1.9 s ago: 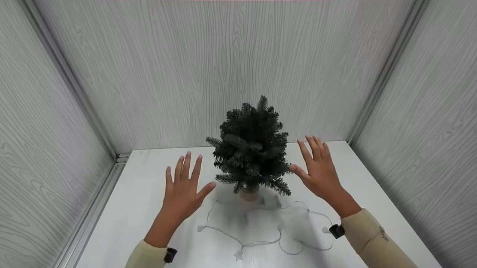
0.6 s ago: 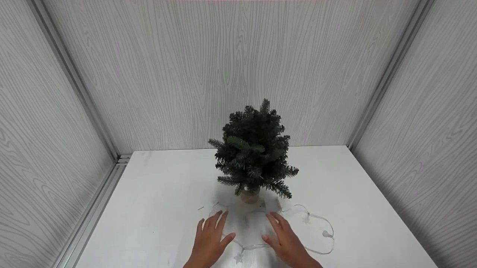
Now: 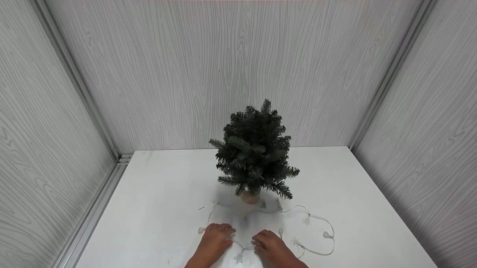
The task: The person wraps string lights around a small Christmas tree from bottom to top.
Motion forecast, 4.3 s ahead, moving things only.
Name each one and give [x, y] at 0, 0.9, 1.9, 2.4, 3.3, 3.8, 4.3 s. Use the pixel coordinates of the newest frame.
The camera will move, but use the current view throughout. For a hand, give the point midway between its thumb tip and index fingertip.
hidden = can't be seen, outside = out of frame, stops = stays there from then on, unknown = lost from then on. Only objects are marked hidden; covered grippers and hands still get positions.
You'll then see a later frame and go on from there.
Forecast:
white string lights: [287, 234] [288, 229] [265, 223] [264, 217] [260, 213] [258, 211] [264, 202]
left hand: [231, 233] [238, 238] [242, 232] [236, 226] [216, 200] [209, 182] [213, 168]
right hand: [250, 241] [243, 237] [261, 219] [269, 209] [269, 214] [267, 218] [273, 209]

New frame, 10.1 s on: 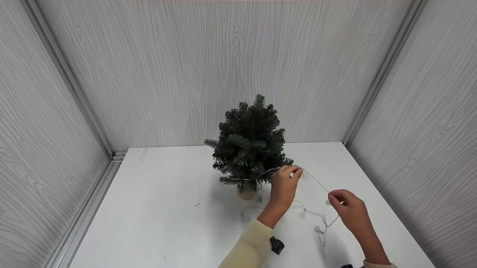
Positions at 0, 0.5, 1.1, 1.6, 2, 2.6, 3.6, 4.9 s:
white string lights: [319, 184] [324, 184] [333, 189] [334, 179] [324, 170] [318, 165] [325, 160] [335, 150]
left hand: [299, 166] [297, 162] [297, 163] [299, 162] [315, 158] [315, 151] [311, 138] [307, 141]
right hand: [325, 192] [337, 195] [353, 191] [344, 170] [329, 160] [323, 161] [332, 171] [339, 141]

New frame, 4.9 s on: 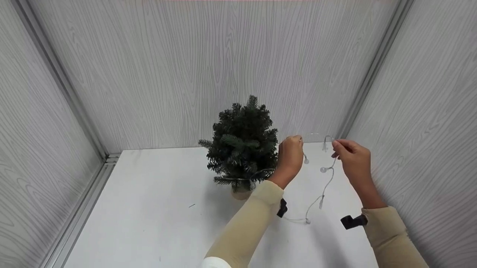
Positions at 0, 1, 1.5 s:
white string lights: [326, 149] [314, 153] [309, 150]
left hand: [298, 141] [313, 128] [306, 114]
right hand: [329, 139] [313, 131] [309, 139]

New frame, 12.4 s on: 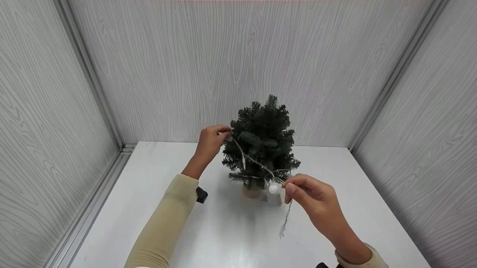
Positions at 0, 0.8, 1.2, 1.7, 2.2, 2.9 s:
white string lights: hidden [269, 162] [273, 162] [283, 160] [284, 150] [285, 153]

